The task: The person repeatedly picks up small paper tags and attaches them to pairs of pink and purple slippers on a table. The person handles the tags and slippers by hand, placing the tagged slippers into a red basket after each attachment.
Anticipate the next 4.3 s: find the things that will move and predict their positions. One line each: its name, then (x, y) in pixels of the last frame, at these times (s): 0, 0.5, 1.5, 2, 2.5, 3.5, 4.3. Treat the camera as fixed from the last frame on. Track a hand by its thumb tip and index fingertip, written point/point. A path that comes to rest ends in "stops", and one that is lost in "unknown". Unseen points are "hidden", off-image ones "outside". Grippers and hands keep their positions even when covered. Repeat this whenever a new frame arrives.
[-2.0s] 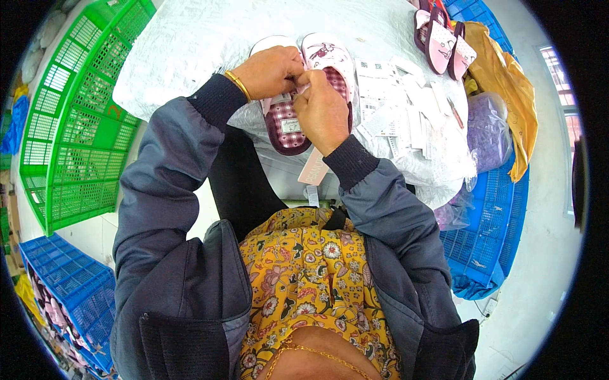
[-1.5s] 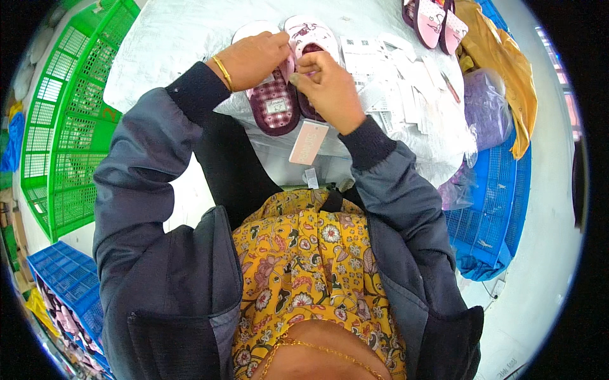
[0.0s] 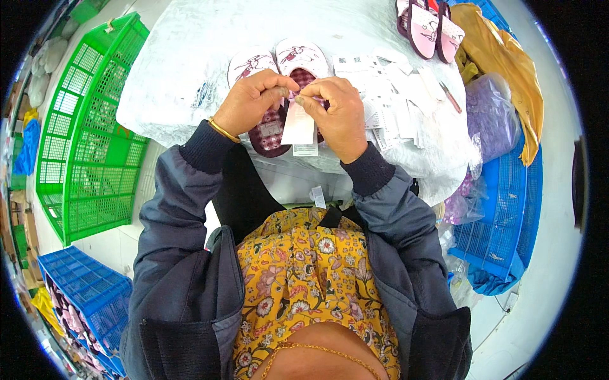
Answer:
pair of pink and purple slippers: (281, 87) (281, 87) (281, 87) (277, 79) outside hidden hidden
bunch of pink and white paper tags: (301, 128) (299, 130) (299, 131) (280, 128) (364, 5) hidden hidden
left hand: (285, 91)/(293, 88) (286, 99)/(292, 93) (245, 76)/(243, 69) (225, 80)/(224, 77) (218, 86)/(217, 82) (215, 94)/(214, 89) (218, 94)/(216, 88)
right hand: (301, 102)/(307, 98) (298, 103)/(305, 100) (300, 106)/(306, 93) (270, 81)/(280, 61) outside (448, 32)/(448, 18) (436, 25)/(434, 22)

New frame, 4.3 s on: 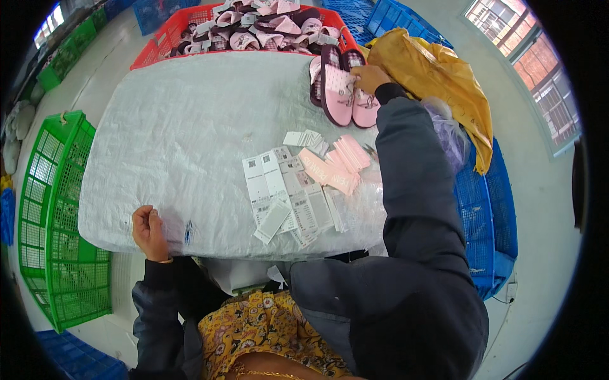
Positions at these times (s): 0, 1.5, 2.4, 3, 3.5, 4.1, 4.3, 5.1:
pair of pink and purple slippers: (348, 90) (202, 208) stops
pink paper tag: hidden hidden (305, 152) (289, 154) (296, 170) (298, 171) (300, 167) (291, 168)
left hand: (153, 213)/(150, 208) (142, 196)/(140, 187) (264, 160)/(261, 145) (272, 141)/(264, 143) (284, 146)/(280, 153) (282, 158)/(281, 158) (282, 157)/(282, 153) (267, 144)/(267, 141)
right hand: (351, 79)/(349, 74) (315, 167)/(319, 149) (310, 146)/(314, 144) (308, 152)/(313, 147) (292, 149)/(293, 146) (299, 146)/(298, 145) (300, 145)/(302, 148) (295, 142)/(301, 145)

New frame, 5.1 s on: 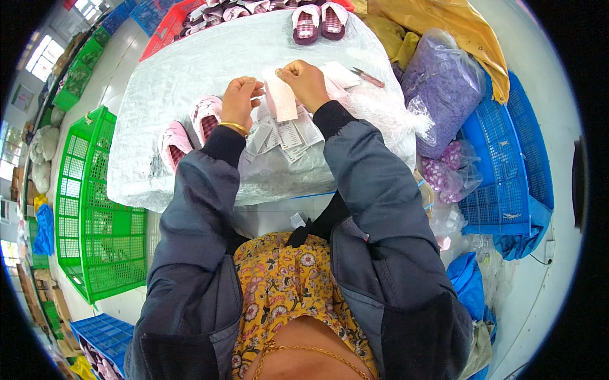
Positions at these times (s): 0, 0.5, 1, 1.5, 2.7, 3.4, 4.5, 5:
pink paper tag: (280, 98) (261, 92) (299, 105) (326, 116) (319, 138) (328, 208) (317, 198) (321, 197)
thin plastic tag fastener: hidden hidden hidden hidden (379, 186) (349, 210) (347, 177) (334, 185)
clear plastic bag of fasteners: (390, 112) (390, 112) (372, 116) (364, 101) (359, 105) stops
left hand: (253, 79)/(255, 78) (248, 71)/(250, 81) (291, 84)/(294, 91) (318, 93)/(324, 98) (315, 107)/(333, 117) (334, 190)/(331, 198) (317, 183)/(316, 189) (320, 185)/(324, 183)
right hand: (277, 72)/(286, 76) (295, 68)/(304, 58) (378, 115)/(399, 95) (364, 85)/(379, 70) (373, 199)/(372, 199) (351, 186)/(340, 180) (351, 178)/(346, 177) (335, 188)/(340, 187)

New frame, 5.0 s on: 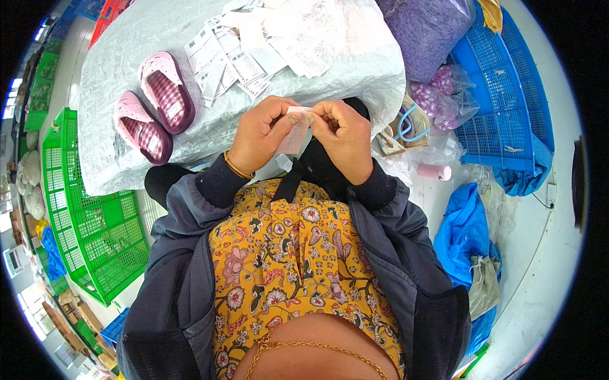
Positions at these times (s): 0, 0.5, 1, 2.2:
pink paper tag: (296, 132) (298, 143) (287, 144) hidden
thin plastic tag fastener: (309, 115) (300, 122) (290, 128) (283, 122)
left hand: (293, 118)/(297, 114) (299, 128)/(300, 122) (280, 124)/(277, 121) (227, 45)/(229, 28)
right hand: (310, 118)/(317, 116) (309, 122)/(309, 119) (304, 138)/(306, 126) (289, 126)/(290, 124)

